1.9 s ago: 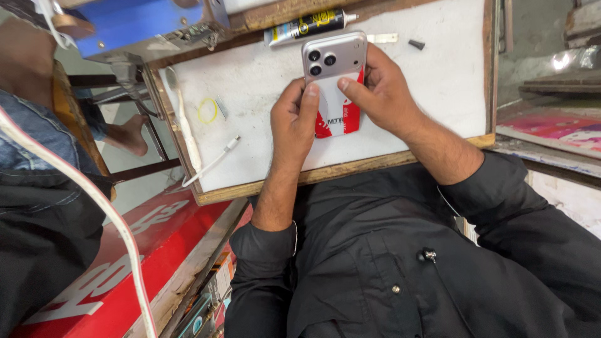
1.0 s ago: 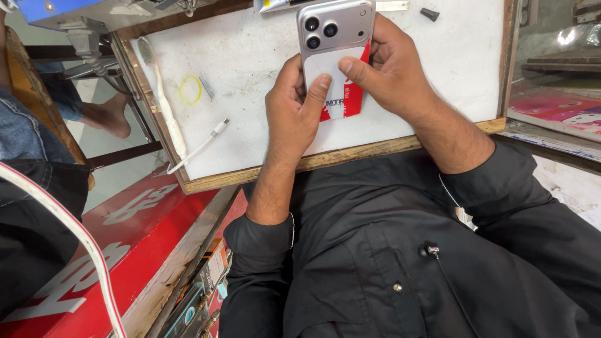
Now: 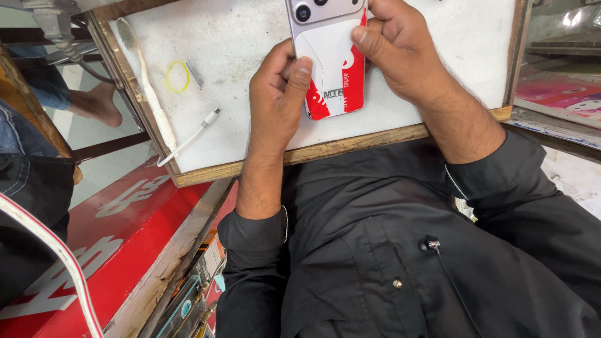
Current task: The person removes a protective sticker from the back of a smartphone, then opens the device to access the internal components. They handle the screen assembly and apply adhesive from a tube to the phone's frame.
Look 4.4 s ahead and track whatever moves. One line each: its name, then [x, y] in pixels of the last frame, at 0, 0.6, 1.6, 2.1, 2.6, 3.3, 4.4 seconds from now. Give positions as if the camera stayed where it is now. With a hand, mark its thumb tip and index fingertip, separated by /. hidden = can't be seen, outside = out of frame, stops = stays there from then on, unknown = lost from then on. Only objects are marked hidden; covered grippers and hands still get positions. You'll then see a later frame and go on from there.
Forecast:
silver smartphone: [330, 45] [331, 38] [355, 44] [351, 68] stops
phone back panel with red and white sticker: [332, 70] [328, 64] [345, 60] [336, 72] [339, 75] stops
left hand: [306, 62]/[312, 42] [305, 55]/[309, 43] [349, 101]/[327, 56] [325, 115]/[291, 55] [310, 82]/[294, 63] [298, 75]/[285, 59] [310, 100]/[293, 79]
right hand: [357, 34]/[342, 15] [329, 54]/[334, 14] outside [433, 56]/[431, 28] [394, 67]/[389, 43] [376, 103]/[379, 63] [372, 110]/[375, 97]

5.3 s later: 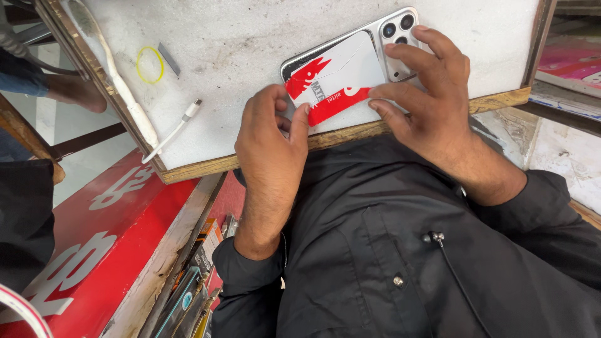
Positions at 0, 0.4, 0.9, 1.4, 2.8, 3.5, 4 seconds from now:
phone back panel with red and white sticker: [333, 79] [332, 78] [299, 52] [340, 83] [370, 88] [350, 99] [347, 98]
left hand: [306, 107]/[283, 91] [285, 86]/[278, 92] [261, 93]/[232, 54] [313, 131]/[317, 137] [316, 118]/[316, 109] [332, 78]/[317, 64] [326, 69]/[315, 59]
right hand: [374, 106]/[377, 100] [366, 105]/[369, 94] [372, 104]/[369, 97] [421, 91]/[371, 92] [407, 114]/[382, 102] [343, 68]/[338, 64] [342, 65]/[335, 60]

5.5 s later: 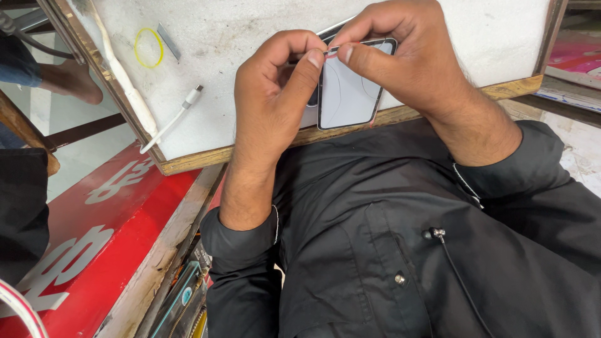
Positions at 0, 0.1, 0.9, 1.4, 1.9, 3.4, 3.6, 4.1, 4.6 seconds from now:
phone back panel with red and white sticker: [350, 88] [353, 89] [359, 87] [363, 89] [362, 88] [367, 90] [368, 92] [364, 93] [355, 97]
left hand: [319, 54]/[326, 49] [319, 55]/[328, 51] [308, 50]/[287, 45] [331, 55]/[329, 46] [327, 56]/[326, 53] [334, 60]/[329, 50] [330, 58]/[324, 51] [337, 59]/[329, 51] [338, 76]/[335, 60]
right hand: [344, 49]/[340, 50] [344, 49]/[340, 52] [353, 50]/[345, 52] [353, 50]/[348, 51] [353, 51]/[349, 50] [359, 48]/[352, 51] [357, 50]/[354, 52] [356, 53]/[351, 47] [356, 68]/[359, 64]

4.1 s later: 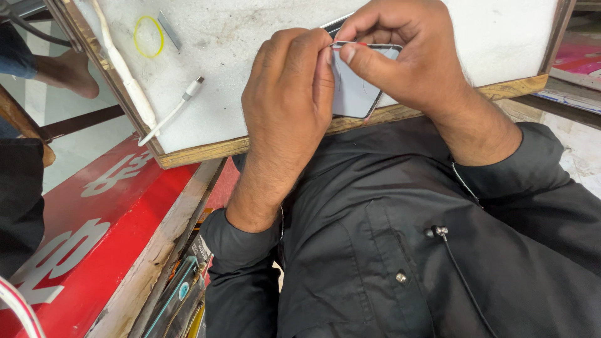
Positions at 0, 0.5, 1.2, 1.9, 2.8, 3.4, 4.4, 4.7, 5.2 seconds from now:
phone back panel with red and white sticker: [356, 86] [346, 91] [380, 98] [372, 133] [383, 127] [393, 130] [402, 141] [399, 141] [406, 145]
left hand: [328, 51]/[320, 43] [328, 68]/[325, 51] [276, 74]/[273, 75] [351, 99]/[341, 94] [372, 101]/[366, 100] [377, 104]/[369, 110] [384, 113]/[377, 114] [384, 106]/[376, 111] [394, 117]/[388, 113]
right hand: [348, 46]/[343, 39] [347, 61]/[350, 57] [382, 54]/[383, 54] [379, 92]/[368, 85] [378, 101]/[383, 99] [421, 79]/[391, 87] [423, 84]/[426, 83] [403, 108]/[412, 97] [404, 106]/[415, 91]

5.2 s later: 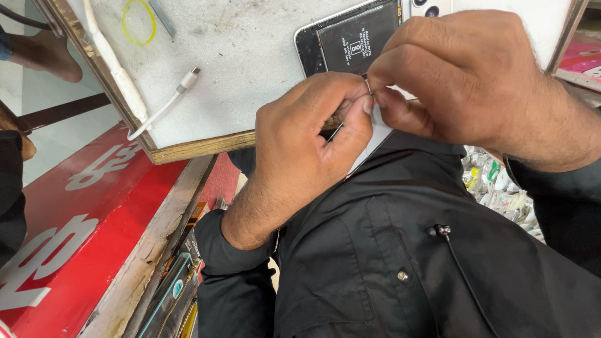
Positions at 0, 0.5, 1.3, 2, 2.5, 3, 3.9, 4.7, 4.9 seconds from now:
phone back panel with red and white sticker: [377, 130] [371, 121] [378, 122] [375, 137] [372, 129] [360, 112] [366, 110] stops
left hand: [365, 101]/[359, 96] [354, 96]/[347, 97] [371, 117]/[363, 110] [368, 120]/[361, 112] [358, 113]/[358, 107] [347, 90]/[339, 82] [351, 84]/[346, 82] [354, 90]/[348, 64] [350, 89]/[341, 64]
right hand: [376, 89]/[386, 73] [435, 151]/[437, 135] [381, 116]/[390, 96] [386, 122]/[385, 103] [385, 105]/[377, 99] [363, 79]/[359, 75] [365, 83]/[366, 73] [365, 64]/[364, 64] [370, 70]/[366, 66]

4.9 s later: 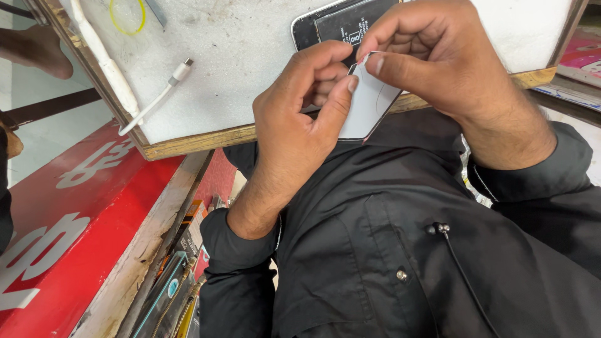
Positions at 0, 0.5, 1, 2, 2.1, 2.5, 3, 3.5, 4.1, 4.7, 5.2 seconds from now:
phone back panel with red and white sticker: [368, 101] [373, 102] [372, 98] [373, 109] [374, 109] [381, 107] [379, 112] [373, 112] [395, 48] outside [363, 35]
left hand: [352, 80]/[343, 54] [363, 90]/[358, 67] [362, 82]/[354, 65] [364, 70]/[358, 65] [366, 72]/[363, 62] [375, 80]/[372, 67] [373, 82]/[366, 76] [364, 74]/[358, 72] [332, 61]/[320, 33] [313, 24]/[315, 4] [324, 25]/outside
right hand: [374, 61]/[370, 56] [378, 68]/[384, 65] [384, 65]/[376, 62] [382, 71]/[380, 62] [381, 74]/[381, 62] [390, 73]/[388, 70] [389, 74]/[390, 69] [385, 80]/[382, 62] [434, 60]/[446, 50] outside [471, 18]/[456, 10]

